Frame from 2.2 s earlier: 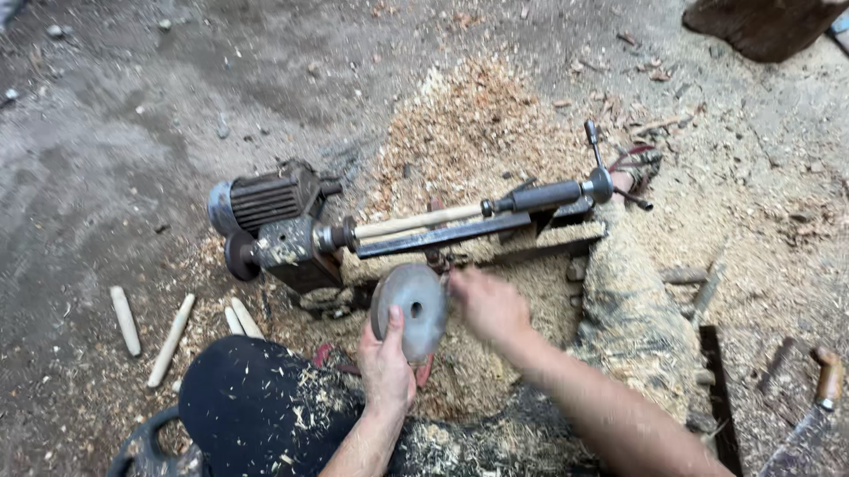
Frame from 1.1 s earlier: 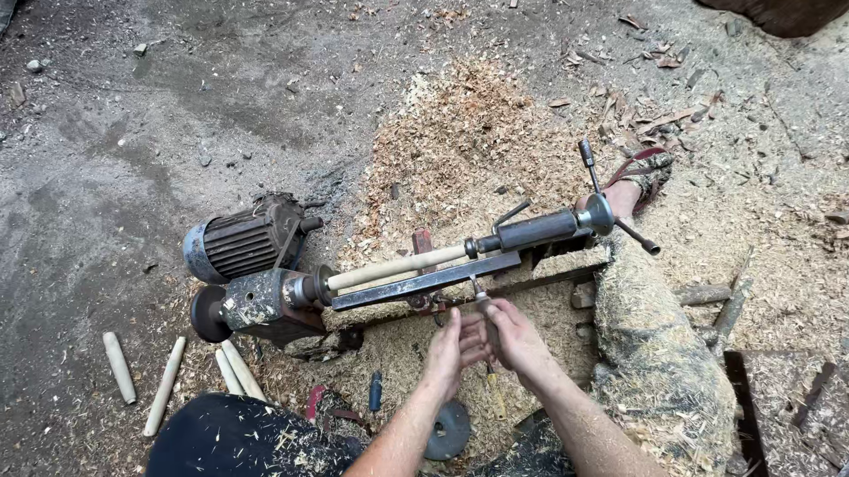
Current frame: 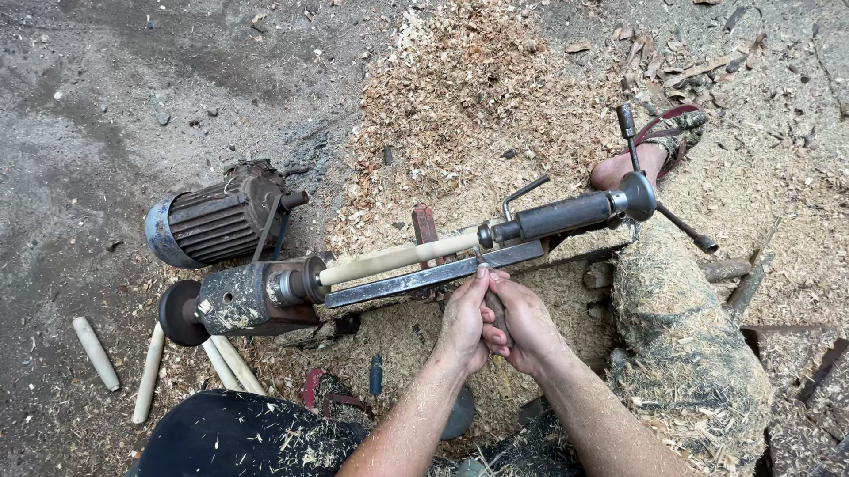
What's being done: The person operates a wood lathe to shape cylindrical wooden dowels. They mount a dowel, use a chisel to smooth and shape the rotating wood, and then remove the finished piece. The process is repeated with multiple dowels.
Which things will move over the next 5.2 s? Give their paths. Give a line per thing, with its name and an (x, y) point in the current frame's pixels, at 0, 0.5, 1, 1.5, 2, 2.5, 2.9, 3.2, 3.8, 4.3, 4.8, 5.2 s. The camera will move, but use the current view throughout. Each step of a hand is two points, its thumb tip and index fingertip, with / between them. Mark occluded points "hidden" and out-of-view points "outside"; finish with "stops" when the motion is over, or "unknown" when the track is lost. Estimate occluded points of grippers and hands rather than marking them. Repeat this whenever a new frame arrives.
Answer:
brown wooden-handled chisel: (495, 309) (492, 299) (497, 303) (501, 305) (503, 306) (501, 305) (502, 308) (501, 308) (497, 364) (512, 376) (470, 420) (480, 425)
red-handled chisel: hidden hidden hidden hidden hidden hidden hidden hidden hidden (419, 365) (419, 365) (432, 381)
left hand: (477, 269)/(504, 273) (475, 270)/(489, 280) (477, 268)/(498, 275) (477, 267)/(502, 272) (478, 268)/(502, 269) (476, 268)/(494, 275) (475, 268)/(501, 271) (480, 269)/(499, 273) (472, 306)/(494, 297) (420, 389)/(411, 395) (423, 371)/(407, 369) (449, 394)/(431, 387)
right hand: (494, 274)/(485, 291) (491, 274)/(485, 299) (495, 276)/(486, 294) (497, 275)/(486, 285) (497, 275)/(491, 299) (496, 275)/(489, 294) (494, 278)/(487, 297) (499, 278)/(492, 295) (484, 311)/(478, 341) (521, 360)/(529, 359) (470, 391)/(481, 390) (453, 401)/(458, 398)

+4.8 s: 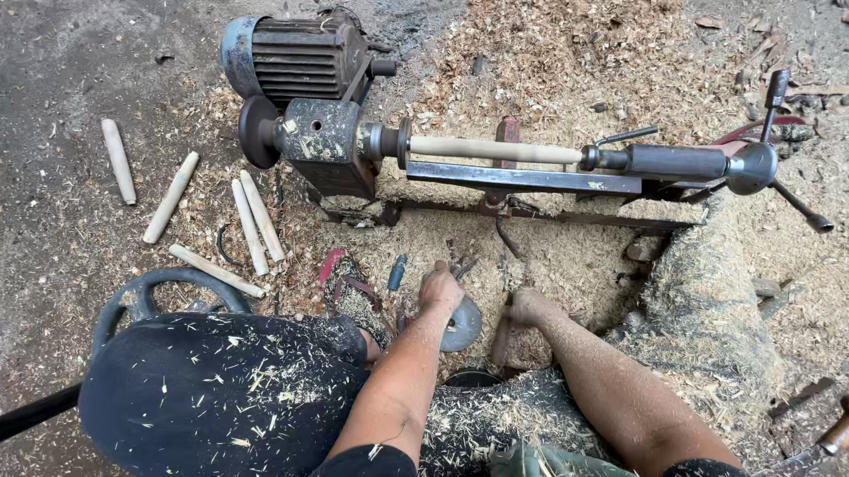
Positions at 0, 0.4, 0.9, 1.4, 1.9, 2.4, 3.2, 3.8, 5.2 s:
red-handled chisel: (460, 269) (464, 293) (458, 309) (488, 261) (456, 224) (457, 223) (460, 221) (439, 276) (442, 281)
sheet of sandpaper: hidden hidden hidden hidden hidden hidden hidden (553, 363) (612, 235)
bent metal locking lever: (507, 238) (507, 238) (507, 238) (507, 238) hidden hidden hidden (514, 230) (538, 285)
left hand: (461, 281)/(444, 275) (475, 310)/(457, 300) (457, 295)/(456, 298) (459, 233)/(456, 241) (439, 181)/(465, 194) (437, 176)/(458, 191) (442, 185)/(466, 197) (455, 298)/(453, 275) (549, 229)/(552, 209)
right hand: (499, 313)/(506, 316) (481, 315)/(483, 317) (455, 304)/(457, 280) (478, 260)/(483, 259) (453, 196)/(443, 208) (450, 186)/(437, 191) (458, 193)/(443, 195) (513, 235)/(524, 227) (611, 315)/(619, 248)

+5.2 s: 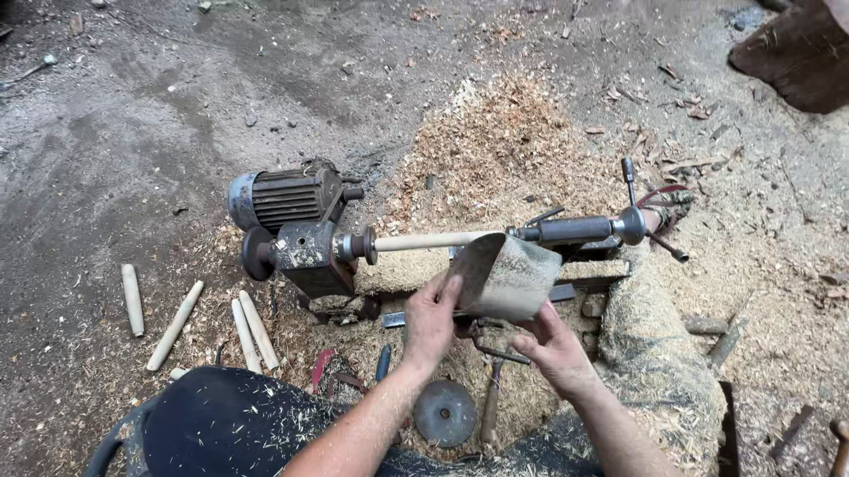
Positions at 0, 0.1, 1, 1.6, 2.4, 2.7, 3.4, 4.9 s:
sheet of sandpaper: (505, 277) (510, 270) (432, 249) (406, 244) (458, 252) (483, 251) (429, 255) (450, 262)
left hand: (460, 282)/(463, 268) (471, 291)/(474, 277) (433, 199)/(417, 214) (427, 212)/(422, 216) (479, 215)/(475, 219) (506, 213)/(496, 222) (450, 218)/(440, 227) (463, 222)/(463, 231)
right hand: (516, 339)/(523, 289) (503, 308)/(513, 290) (439, 251)/(438, 245) (411, 256)/(410, 255) (463, 252)/(472, 255) (487, 250)/(494, 253) (430, 259)/(436, 262) (451, 260)/(454, 260)

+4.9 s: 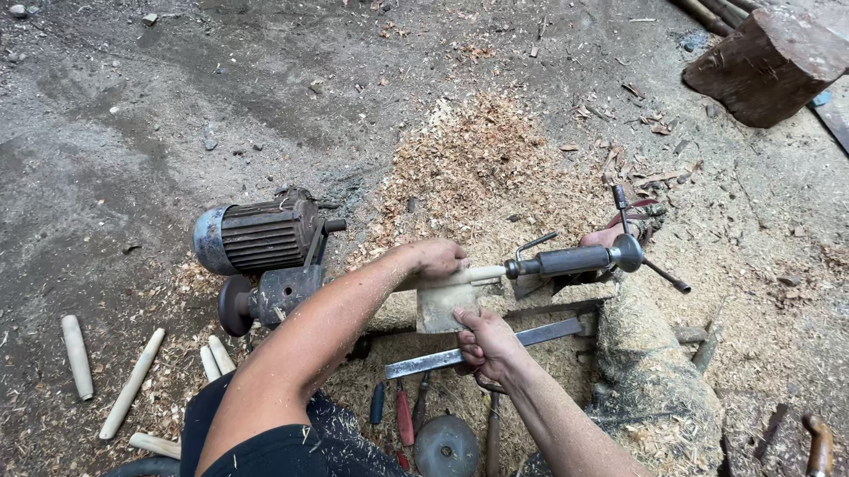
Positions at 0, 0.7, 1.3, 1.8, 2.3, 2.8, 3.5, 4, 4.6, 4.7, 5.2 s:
sheet of sandpaper: (446, 305) (474, 302) (408, 313) (451, 307) (480, 326) (540, 432) stops
smooth pale wooden dowel: (448, 277) (448, 277) (448, 277) (448, 277) (448, 277) (436, 281) (419, 274) (426, 278) (423, 277) (419, 280) (433, 280)
spoked tailstock handwheel: (627, 253) (627, 253) (627, 253) (627, 253) (627, 253) (627, 253) (601, 252) (649, 246) (611, 253) (606, 253) (610, 264)
left hand: (461, 265)/(460, 273) (497, 255)/(479, 272) (443, 253)/(418, 281) (479, 261)/(455, 281) (513, 275)/(499, 273) (452, 295)/(433, 273) (446, 280)/(435, 276) (443, 280)/(436, 279) (452, 283)/(448, 281) (445, 285)/(443, 287) (437, 278)/(436, 282)
right hand: (457, 312)/(460, 312) (479, 309)/(487, 314) (414, 320)/(414, 324) (462, 315)/(469, 321) (514, 337)/(510, 344) (608, 334)/(612, 321) (594, 273)/(595, 273) (676, 249)/(670, 258) (622, 243)/(609, 248) (634, 246)/(612, 239) (598, 283)/(584, 289)

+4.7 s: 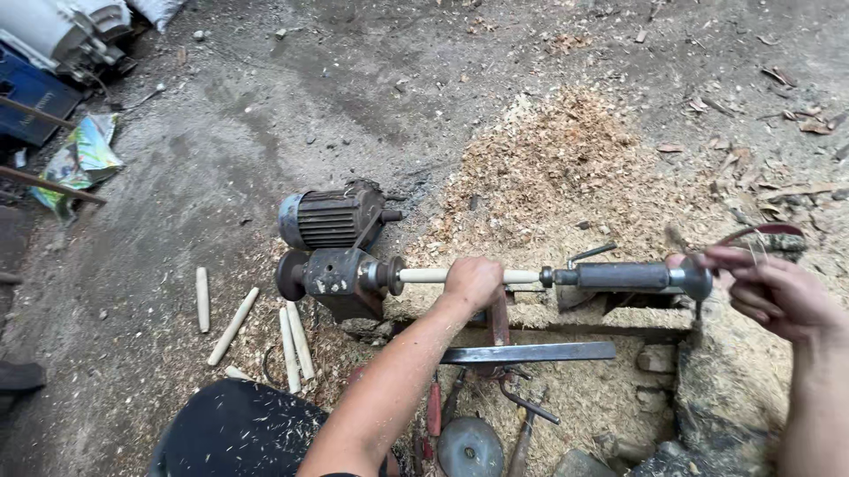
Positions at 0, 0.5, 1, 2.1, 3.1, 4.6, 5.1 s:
smooth pale wooden dowel: (470, 276) (483, 278) (479, 262) (477, 277) (447, 295) (259, 368) (265, 345)
spoked tailstock handwheel: (695, 277) (709, 292) (699, 268) (703, 286) (711, 290) stops
left hand: (489, 285)/(487, 286) (482, 276)/(481, 279) (494, 276)/(487, 273) (472, 283)/(473, 279) (436, 249)/(469, 259) (279, 363)/(275, 359) (365, 430)/(361, 413)
right hand: (741, 273)/(707, 260) (691, 313)/(671, 316) (682, 318)/(667, 325) (712, 282)/(697, 289) (688, 361)/(694, 373) (521, 446)/(536, 457) (646, 403)/(654, 404)

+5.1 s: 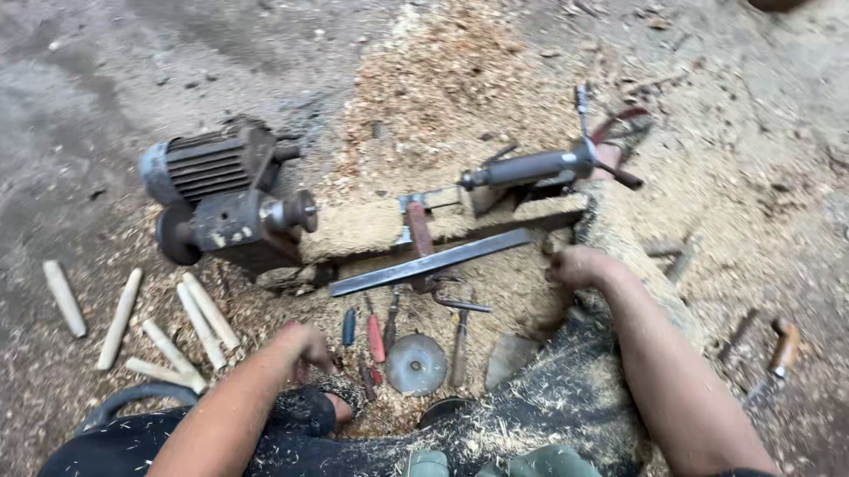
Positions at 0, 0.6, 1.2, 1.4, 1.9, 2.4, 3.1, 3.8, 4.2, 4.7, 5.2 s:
rough brown wooden stick: hidden hidden (509, 254) (465, 234) (388, 207) (388, 202) (394, 199) (394, 192) (400, 207) (390, 202) (391, 207)
spoked tailstock handwheel: (584, 158) (584, 158) (584, 158) (584, 158) (584, 158) (576, 145) (574, 148) (575, 137) (575, 147) stops
left hand: (313, 381)/(303, 368) (452, 418)/(439, 401) (518, 393)/(517, 377) (441, 234)/(462, 233) (379, 203)/(387, 193) (369, 198)/(376, 195) (362, 185)/(357, 168) (372, 184)/(366, 168) (380, 186)/(395, 172) (396, 188)/(410, 192) (396, 193)/(412, 197)
right hand: (551, 278)/(556, 277) (551, 329)/(545, 317) (577, 198)/(576, 161) (539, 209)/(540, 187) (580, 181)/(572, 190) (590, 180)/(577, 198) (586, 183)/(569, 191) (617, 164)/(604, 169) (593, 155)/(585, 159) (596, 158)/(589, 162) (599, 162)/(600, 166)

